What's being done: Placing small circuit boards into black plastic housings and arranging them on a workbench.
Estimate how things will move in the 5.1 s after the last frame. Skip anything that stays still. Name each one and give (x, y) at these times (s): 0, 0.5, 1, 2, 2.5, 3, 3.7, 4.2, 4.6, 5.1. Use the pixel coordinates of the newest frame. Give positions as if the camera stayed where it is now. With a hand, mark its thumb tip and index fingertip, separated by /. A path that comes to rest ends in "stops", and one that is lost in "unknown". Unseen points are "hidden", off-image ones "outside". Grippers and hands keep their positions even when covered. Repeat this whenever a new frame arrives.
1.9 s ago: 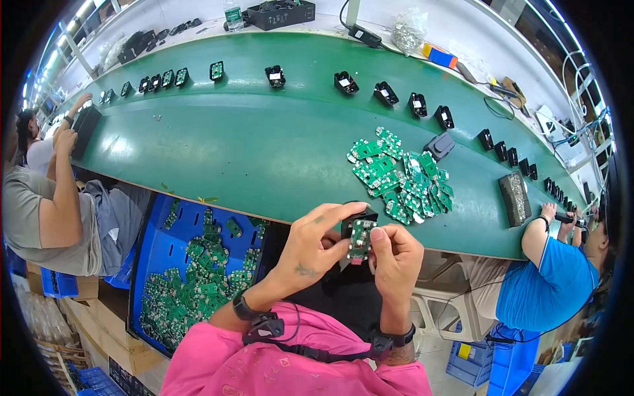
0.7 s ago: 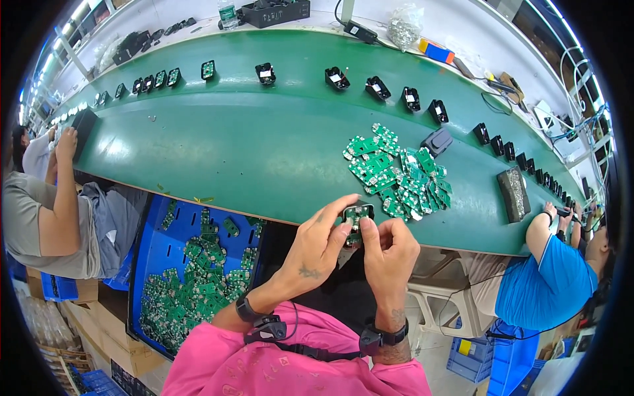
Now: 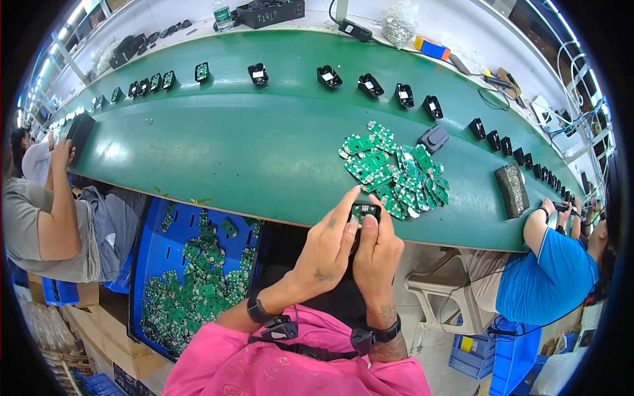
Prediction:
black plastic housing: (364, 220) (369, 212) (382, 221) (367, 250) (345, 221) (338, 199) (270, 67) stops
green circuit board: (364, 218) (371, 211) (384, 220) (366, 248) (344, 218) (337, 196) (271, 65) stops
black plastic housing: (258, 74) (258, 74) (258, 74) (258, 74) (258, 74) (258, 74) (258, 74) (235, 75) (302, 186) (310, 184)
left hand: (357, 225)/(357, 190) (360, 217)/(355, 198) (341, 198)/(344, 186) (353, 238)/(357, 218) (338, 204)/(350, 198) (342, 197)/(340, 177) (277, 87)/(270, 57) (240, 90)/(229, 76) (302, 212)/(291, 166) (316, 199)/(309, 182)
right hand: (367, 216)/(369, 200) (355, 216)/(366, 199) (355, 218)/(364, 195) (371, 238)/(373, 214) (366, 200)/(348, 223) (358, 189)/(344, 201) (316, 198)/(320, 192) (317, 195)/(321, 191) (379, 164)/(377, 142) (362, 166)/(359, 160)

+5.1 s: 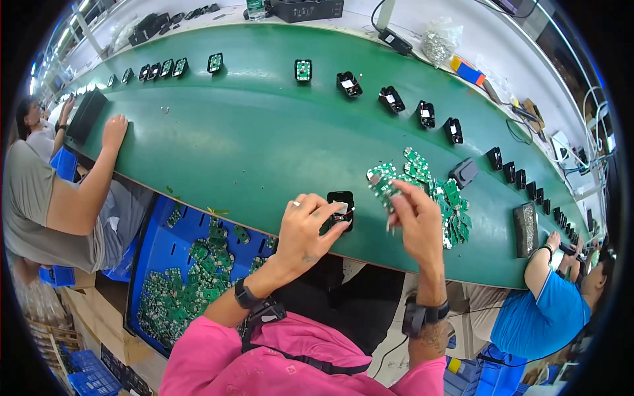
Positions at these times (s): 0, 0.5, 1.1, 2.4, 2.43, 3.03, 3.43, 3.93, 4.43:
black plastic housing: (340, 210) (344, 206) (345, 208) (368, 229) (368, 229) (378, 233) (380, 239) (375, 235) (370, 231)
green circuit board: (387, 193) (356, 220) (343, 208) (371, 241) (370, 241) (379, 249) (390, 253) (380, 246) (377, 251)
left hand: (343, 224)/(338, 206) (340, 224)/(339, 215) (344, 225)/(348, 189) (362, 251)/(368, 210) (362, 251)/(366, 210) (364, 258)/(384, 225) (361, 263)/(392, 237) (363, 256)/(381, 226) (359, 236)/(363, 209)
right hand: (396, 197)/(393, 189) (371, 214)/(365, 212) (359, 204)/(363, 203) (382, 248)/(383, 249) (381, 250)/(382, 250) (382, 261)/(384, 258) (386, 263)/(387, 259) (381, 256)/(382, 255) (386, 258)/(393, 260)

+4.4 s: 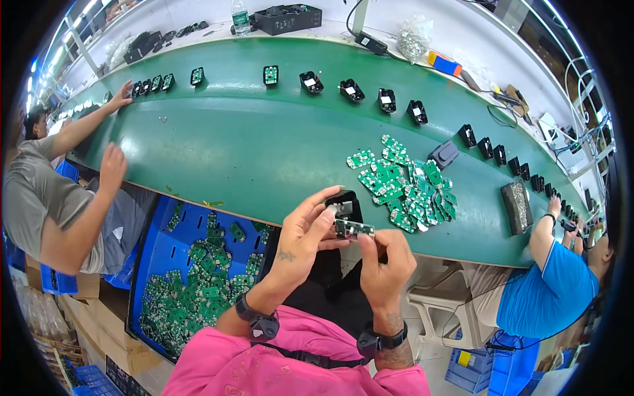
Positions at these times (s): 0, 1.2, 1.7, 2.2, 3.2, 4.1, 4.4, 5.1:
black plastic housing: (344, 210) (359, 230) (361, 229) (361, 228) (354, 220) (346, 211) (331, 194) (229, 77)
green circuit board: (354, 229) (366, 239) (363, 235) (359, 231) (354, 220) (345, 210) (330, 193) (229, 75)
left hand: (333, 214)/(337, 191) (348, 241)/(358, 207) (352, 239)/(360, 209) (352, 234)/(356, 208) (344, 211)/(352, 200) (339, 208)/(350, 185) (340, 207)/(332, 170) (231, 83)/(218, 74)
right hand: (363, 235)/(370, 237) (375, 238)/(379, 245) (370, 236)/(376, 243) (368, 230)/(373, 239) (372, 210)/(359, 205) (353, 230)/(353, 198) (338, 218)/(352, 178) (328, 219)/(333, 212)

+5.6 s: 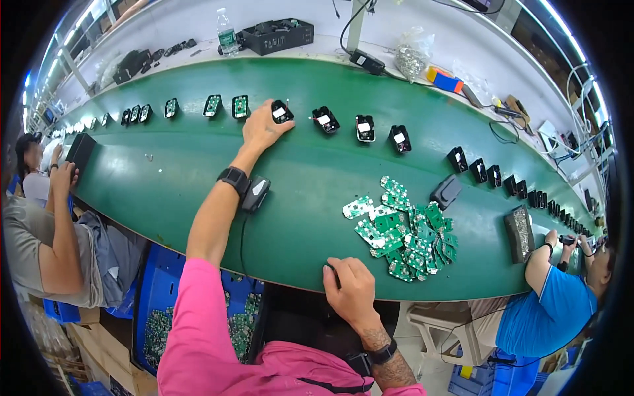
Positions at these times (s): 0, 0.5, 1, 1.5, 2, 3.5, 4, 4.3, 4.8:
black plastic housing: (281, 112) (322, 252) (324, 249) (324, 249) (322, 241) (339, 279) (339, 281) (344, 280) (345, 280)
green circuit board: (371, 234) (370, 232) (346, 294) (343, 247) (328, 244) (342, 289) (342, 294) (347, 293) (349, 292)
left hand: (293, 125)/(272, 104) (327, 274)/(319, 226) (335, 303)/(332, 298) (307, 290)/(309, 277) (321, 254)/(311, 222) (335, 303)/(328, 263) (333, 304)/(338, 273) (334, 304)/(347, 275) (338, 304)/(345, 270)
right hand: (328, 269)/(332, 263) (373, 250)/(386, 239) (347, 305)/(356, 288) (360, 246)/(358, 247) (337, 246)/(341, 247) (346, 302)/(351, 301) (351, 303)/(353, 302) (357, 302)/(357, 298) (354, 302)/(355, 297)

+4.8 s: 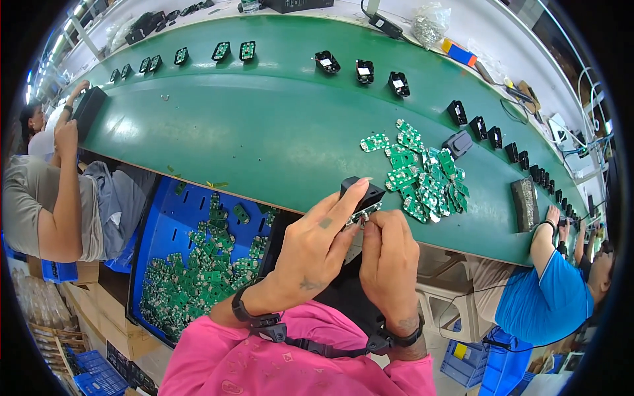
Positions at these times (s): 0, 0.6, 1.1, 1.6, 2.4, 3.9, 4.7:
black plastic housing: (362, 194) (365, 197) (360, 199) (353, 204) (363, 225) (379, 229) (382, 212)
green circuit board: (364, 213) (367, 216) (367, 213) (358, 217) (371, 245) (376, 230) (381, 212)
left hand: (351, 226)/(362, 181) (354, 230)/(365, 184) (350, 227)/(364, 188) (338, 204)/(347, 185) (357, 251)/(363, 201) (368, 229)/(370, 202) (371, 212)/(376, 183)
right hand: (367, 228)/(369, 221) (375, 227)/(376, 226) (368, 223)/(370, 221) (369, 224)/(373, 228) (388, 233)/(383, 246) (386, 226)/(390, 210) (393, 211)/(392, 197)

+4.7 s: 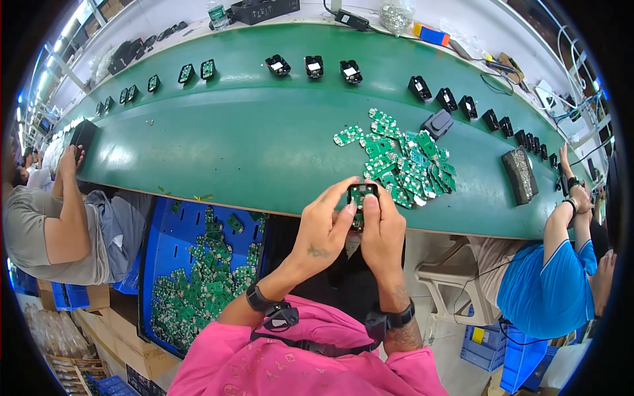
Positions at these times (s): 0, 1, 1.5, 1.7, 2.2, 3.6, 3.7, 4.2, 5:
black plastic housing: (362, 202) (347, 204) (354, 209) (356, 207) (351, 203) (233, 63) stops
green circuit board: (362, 202) (348, 200) (355, 209) (357, 207) (350, 203) (233, 61) stops
black plastic housing: (278, 66) (278, 66) (278, 66) (278, 66) (278, 66) (266, 66) (268, 66) (298, 162) (302, 162)
green circuit board: (348, 136) (348, 136) (348, 136) (348, 136) (348, 136) (348, 136) (348, 136) (350, 139) (318, 171)
left hand: (349, 203)/(351, 174) (340, 188)/(356, 185) (346, 198)/(349, 169) (343, 209)/(350, 178) (345, 200)/(349, 168) (282, 76)/(266, 69) (284, 81)/(268, 70) (316, 190)/(295, 148) (308, 183)/(308, 175)
right hand: (373, 199)/(372, 185) (350, 223)/(361, 186) (354, 222)/(364, 187) (359, 220)/(369, 185) (362, 195)/(360, 172) (331, 186)/(336, 180) (332, 186)/(337, 180) (351, 143)/(372, 132) (335, 169)/(335, 175)

